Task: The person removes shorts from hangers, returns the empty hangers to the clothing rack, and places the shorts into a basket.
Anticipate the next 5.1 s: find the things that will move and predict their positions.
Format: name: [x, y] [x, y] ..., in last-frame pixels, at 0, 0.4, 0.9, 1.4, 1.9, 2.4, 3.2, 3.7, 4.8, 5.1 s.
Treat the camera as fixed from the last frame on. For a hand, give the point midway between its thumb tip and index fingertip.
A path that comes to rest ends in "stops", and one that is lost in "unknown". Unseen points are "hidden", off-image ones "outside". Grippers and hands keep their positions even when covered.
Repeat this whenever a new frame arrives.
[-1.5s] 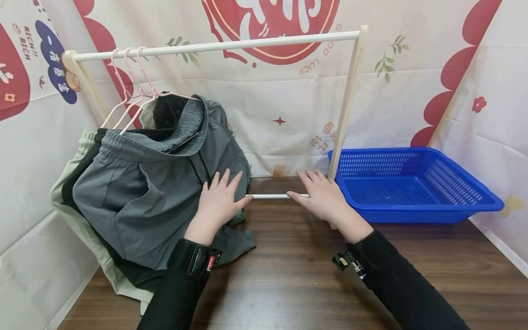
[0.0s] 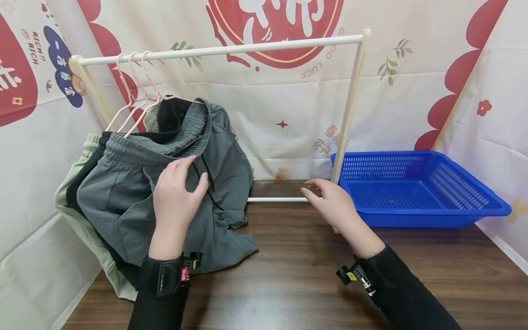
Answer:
gray shorts: [165, 188] [165, 188] [165, 188] [180, 190] [187, 189] [189, 186] [194, 177] [200, 178] [217, 194] [224, 198]
pink hanger: [159, 100] [159, 100] [159, 100] [161, 101] [163, 100] [165, 98] [173, 84] [183, 87] [222, 115] [239, 126]
left hand: [207, 165] [180, 158] [142, 143] [130, 140] [128, 143] [128, 141] [130, 140] [136, 144] [167, 158] [180, 160]
right hand: [312, 186] [315, 190] [316, 190] [316, 193] [316, 193] [317, 194] [318, 193] [320, 190] [325, 176] [324, 173]

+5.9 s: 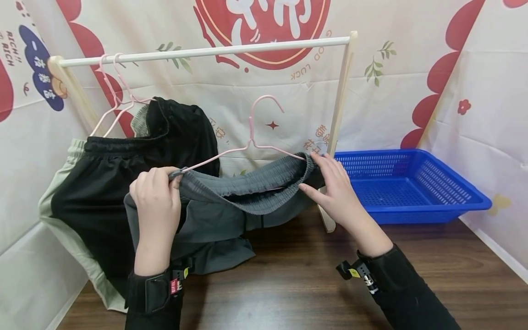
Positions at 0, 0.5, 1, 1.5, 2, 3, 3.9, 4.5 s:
gray shorts: [231, 213] [241, 224] [249, 229] [256, 232] [258, 233] [263, 234] stops
pink hanger: [252, 145] [260, 153] [270, 156] [283, 160] [286, 164] [292, 169] [292, 169] [301, 164]
left hand: [185, 172] [195, 175] [207, 176] [221, 178] [231, 180] [244, 184] [233, 189] [206, 186]
right hand: [314, 168] [317, 171] [315, 177] [309, 173] [299, 173] [294, 175] [293, 172] [302, 167]

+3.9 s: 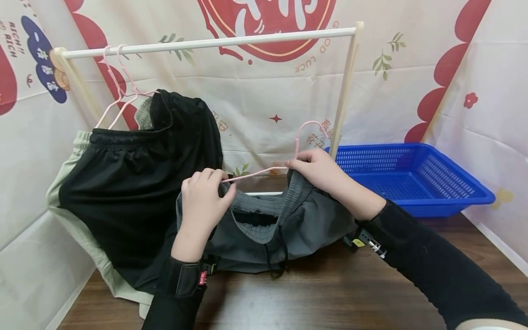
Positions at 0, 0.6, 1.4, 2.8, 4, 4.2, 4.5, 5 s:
gray shorts: [268, 229] [267, 228] [270, 225] [278, 231] [280, 235] [280, 235] [282, 237] [283, 238]
pink hanger: [295, 163] [305, 158] [316, 154] [305, 154] [260, 152] [256, 153] [251, 152] [240, 154]
left hand: [237, 183] [210, 180] [205, 186] [223, 162] [184, 177] [180, 177] [175, 176] [160, 176]
right hand: [297, 166] [306, 161] [317, 157] [307, 157] [317, 174] [321, 176] [326, 180] [332, 184]

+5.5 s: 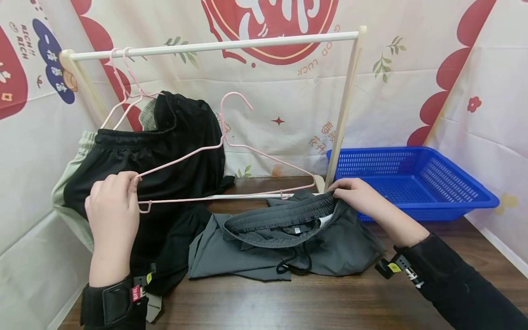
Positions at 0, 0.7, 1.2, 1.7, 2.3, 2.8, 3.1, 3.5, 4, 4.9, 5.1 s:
pink hanger: [224, 142] [215, 113] [210, 93] [206, 81] [208, 83] [213, 89] stops
left hand: [144, 177] [146, 169] [149, 155] [147, 144] [153, 141] [158, 141] [162, 144] [166, 144] [164, 148] [177, 162] [182, 166]
right hand: [338, 192] [331, 190] [328, 195] [327, 197] [324, 199] [323, 200] [323, 200] [324, 200] [326, 199] [341, 198] [341, 200]

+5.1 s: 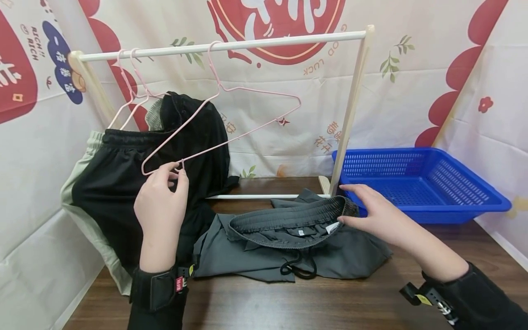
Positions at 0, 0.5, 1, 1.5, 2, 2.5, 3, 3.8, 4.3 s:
gray shorts: [290, 241] [291, 241] [290, 239] [280, 234] [273, 235] [272, 236] [273, 237] [280, 233] [292, 211]
left hand: [187, 166] [195, 171] [190, 171] [188, 170] [185, 170] [188, 171] [189, 171] [204, 173] [207, 175]
right hand: [346, 202] [352, 209] [341, 207] [312, 187] [282, 199] [267, 242] [272, 258] [287, 213] [304, 185]

